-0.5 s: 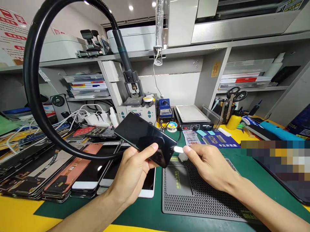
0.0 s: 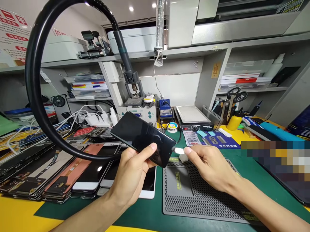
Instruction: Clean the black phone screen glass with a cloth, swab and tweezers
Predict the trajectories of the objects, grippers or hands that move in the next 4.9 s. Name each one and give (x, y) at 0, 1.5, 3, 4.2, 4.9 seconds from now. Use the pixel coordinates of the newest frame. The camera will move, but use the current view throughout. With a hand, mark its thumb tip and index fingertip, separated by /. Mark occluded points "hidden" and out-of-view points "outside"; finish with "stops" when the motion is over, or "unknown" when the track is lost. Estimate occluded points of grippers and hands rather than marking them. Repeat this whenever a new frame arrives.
white cleaning brush: (182, 151) (182, 157) (189, 145) (183, 154) (187, 152)
left hand: (159, 143)/(165, 149) (160, 143)/(164, 146) (161, 142)/(167, 145) (162, 143)/(173, 149) (159, 142)/(169, 146)
right hand: (183, 149)/(197, 168) (183, 153)/(203, 167) (187, 147)/(196, 163) (185, 148)/(204, 166) (187, 146)/(207, 162)

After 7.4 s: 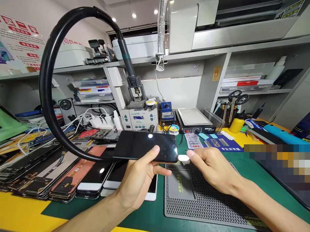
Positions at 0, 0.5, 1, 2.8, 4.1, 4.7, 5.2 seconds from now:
black phone screen: (146, 146) (145, 147) (148, 147) (171, 185) (167, 186) (165, 186) (167, 187)
white cleaning brush: (186, 158) (184, 160) (185, 162) (216, 157) (193, 152) (187, 154) (186, 156)
left hand: (162, 146)/(169, 154) (161, 145)/(168, 150) (159, 145)/(169, 150) (173, 160)/(171, 157) (174, 164)/(181, 157) (171, 161)/(180, 149) (175, 163)/(182, 152)
right hand: (185, 152)/(205, 166) (184, 153)/(204, 167) (187, 153)/(206, 169) (198, 152)/(211, 157) (194, 144)/(210, 172) (189, 150)/(211, 168) (188, 150)/(208, 169)

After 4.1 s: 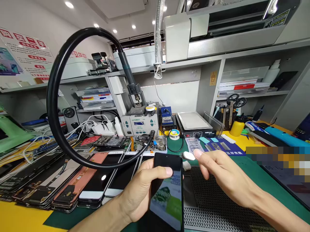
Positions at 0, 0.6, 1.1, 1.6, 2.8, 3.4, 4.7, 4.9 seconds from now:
black phone screen: (167, 193) (165, 193) (167, 194) (165, 192) (169, 199) (169, 201) (169, 203) (171, 204)
white cleaning brush: (192, 157) (187, 160) (185, 162) (191, 154) (188, 154) (187, 156) (186, 172) (189, 163)
left hand: (173, 170)/(181, 163) (171, 168)/(179, 155) (175, 169)/(182, 158) (171, 166)/(176, 154) (178, 173)/(181, 169) (179, 178)/(180, 181) (180, 185)/(179, 187) (180, 185)/(178, 191)
right hand: (192, 150)/(210, 179) (188, 156)/(211, 173) (187, 156)/(208, 175) (190, 149)/(211, 171) (188, 150)/(212, 166) (188, 153)/(213, 168) (188, 165)/(212, 178) (189, 159)/(214, 173)

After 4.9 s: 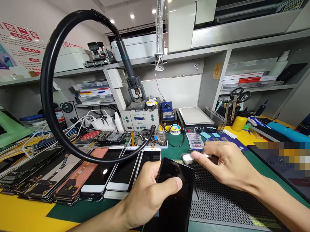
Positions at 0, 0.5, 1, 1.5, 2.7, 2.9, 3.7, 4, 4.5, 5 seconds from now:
black phone screen: (173, 197) (173, 197) (173, 197) (173, 197) (176, 200) (179, 201) (184, 204) (183, 204) (182, 202) (169, 192)
white cleaning brush: (191, 157) (191, 159) (191, 162) (191, 163) (181, 165) (185, 156) (183, 163) (187, 172) (187, 160) (189, 151)
left hand: (183, 179)/(180, 185) (184, 177)/(180, 184) (183, 180)/(182, 185) (184, 180)/(184, 184) (187, 187)/(181, 192) (188, 189)/(182, 194) (191, 196)/(184, 204) (191, 195)/(184, 203) (192, 193)/(196, 194) (177, 167)/(180, 171)
right hand: (191, 154)/(217, 167) (192, 155)/(218, 168) (192, 158)/(216, 171) (191, 158)/(219, 171) (183, 162)/(209, 175) (187, 155)/(212, 169) (187, 160)/(210, 174) (187, 166)/(212, 180) (186, 156)/(203, 178) (192, 149)/(200, 170)

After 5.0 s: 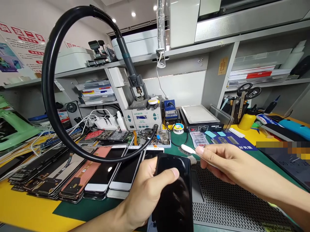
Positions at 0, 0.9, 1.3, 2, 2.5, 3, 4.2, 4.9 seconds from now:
black phone screen: (172, 195) (167, 185) (167, 186) (167, 184) (166, 184) (166, 188) (159, 185) (159, 186)
white cleaning brush: (193, 151) (196, 149) (192, 155) (193, 152) (191, 156) (190, 153) (191, 161) (193, 159)
left hand: (180, 169)/(183, 173) (170, 156)/(176, 151) (170, 156)/(178, 151) (170, 154)/(176, 149) (170, 155)/(178, 149) (171, 156)/(176, 152) (167, 152)/(171, 149) (165, 150)/(169, 148)
right hand: (196, 149)/(205, 171) (198, 146)/(213, 168) (195, 151)/(215, 167) (195, 149)/(214, 167) (193, 151)/(211, 168) (194, 150)/(210, 169) (194, 157)/(217, 172) (195, 155)/(213, 173)

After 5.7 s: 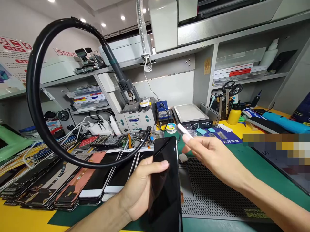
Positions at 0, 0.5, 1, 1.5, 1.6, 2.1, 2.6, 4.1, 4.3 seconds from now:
black phone screen: (165, 182) (159, 174) (159, 176) (158, 173) (157, 174) (158, 172) stops
white cleaning brush: (186, 133) (176, 159) (172, 160) (176, 158) (172, 162) (172, 161) (175, 157) (175, 162) (180, 158)
left hand: (170, 164)/(177, 156) (162, 156)/(163, 155) (162, 157)/(164, 153) (161, 156)/(166, 151) (161, 155)/(166, 151) (161, 154)/(163, 151) (162, 153)/(164, 146) (159, 154)/(163, 151) (159, 153)/(162, 145)
right hand: (183, 136)/(194, 158) (176, 155)/(200, 170) (174, 156)/(198, 172) (175, 154)/(199, 171) (174, 156)/(199, 171) (174, 155)/(197, 174) (176, 153)/(200, 169) (175, 158)/(200, 170) (180, 154)/(204, 167)

